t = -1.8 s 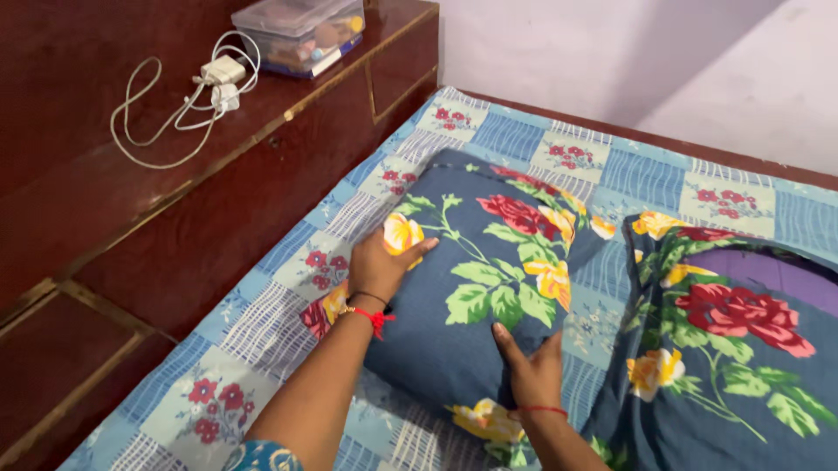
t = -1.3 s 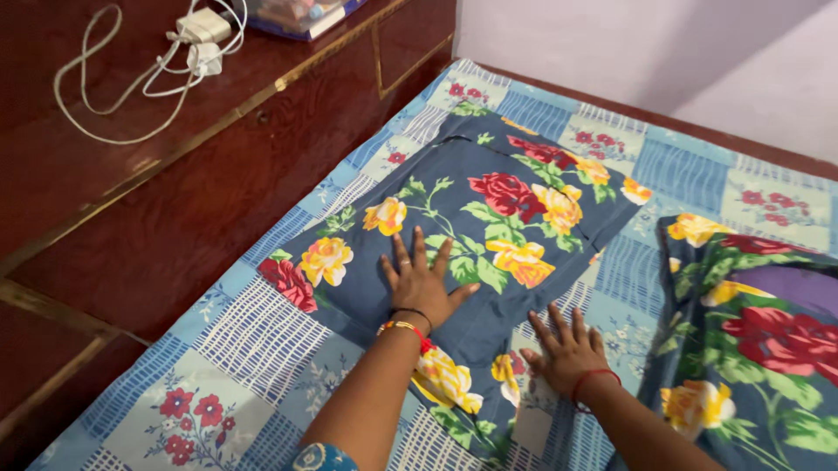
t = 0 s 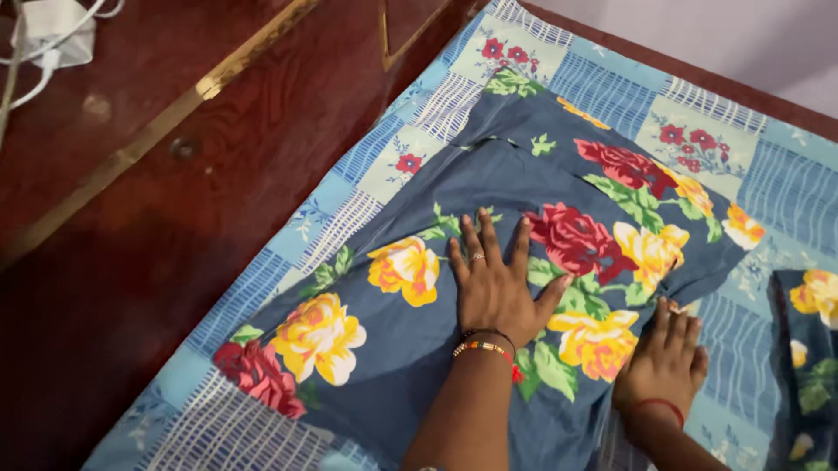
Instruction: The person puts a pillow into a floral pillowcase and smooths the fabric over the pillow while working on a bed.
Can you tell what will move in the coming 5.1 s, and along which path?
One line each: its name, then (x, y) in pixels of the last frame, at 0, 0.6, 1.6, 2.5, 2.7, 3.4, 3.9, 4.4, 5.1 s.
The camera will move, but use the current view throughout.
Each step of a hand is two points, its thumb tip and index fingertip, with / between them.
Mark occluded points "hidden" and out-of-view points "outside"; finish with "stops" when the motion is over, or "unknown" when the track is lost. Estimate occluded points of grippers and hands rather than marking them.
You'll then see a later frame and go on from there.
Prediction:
pillow in navy floral pillowcase: (484, 281) (493, 273) (514, 270) (520, 281) (515, 276) (504, 275) (514, 282) (528, 264) (525, 237)
left hand: (568, 276)/(521, 213) (571, 257)/(532, 193) (584, 259)/(542, 202) (546, 302)/(534, 233) (512, 323)/(521, 247) (463, 266)/(430, 225) (423, 270)/(371, 269) (484, 248)/(434, 233) (565, 357)/(562, 336)
right hand: (636, 347)/(667, 303) (601, 335)/(620, 291) (602, 320)/(609, 280) (626, 314)/(631, 286) (616, 312)/(621, 284) (622, 307)/(623, 272) (649, 271)/(625, 275) (663, 247)/(620, 234) (662, 259)/(591, 264)

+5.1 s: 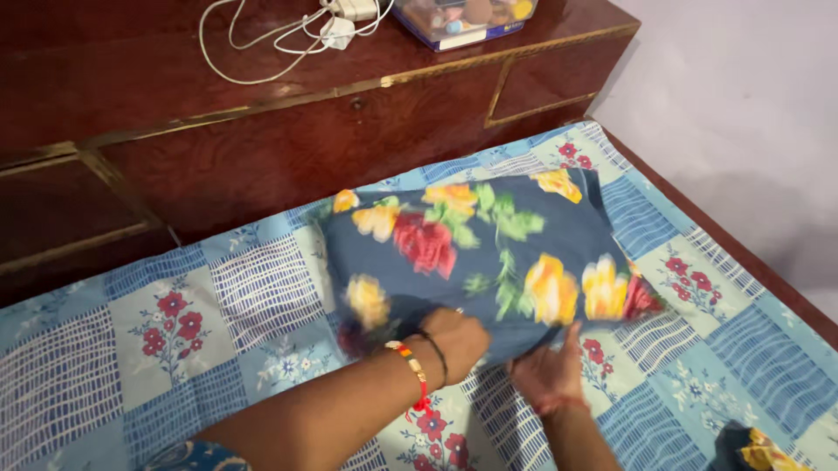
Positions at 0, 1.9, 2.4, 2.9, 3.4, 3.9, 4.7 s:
pillow in navy floral pillowcase: (478, 259) (472, 314) (471, 291) (470, 296) (485, 283) (472, 281) (471, 275)
left hand: (468, 344)/(474, 333) (271, 314)/(279, 324) (324, 263)/(299, 267) (313, 236)/(301, 248) (306, 217)/(296, 236) (305, 207)/(294, 225) (321, 225)/(298, 247)
right hand: (573, 318)/(525, 307) (606, 377)/(600, 383) (619, 355)/(634, 364) (593, 248)/(606, 241) (667, 248)/(673, 260) (554, 186)/(584, 177) (519, 211)/(540, 192)

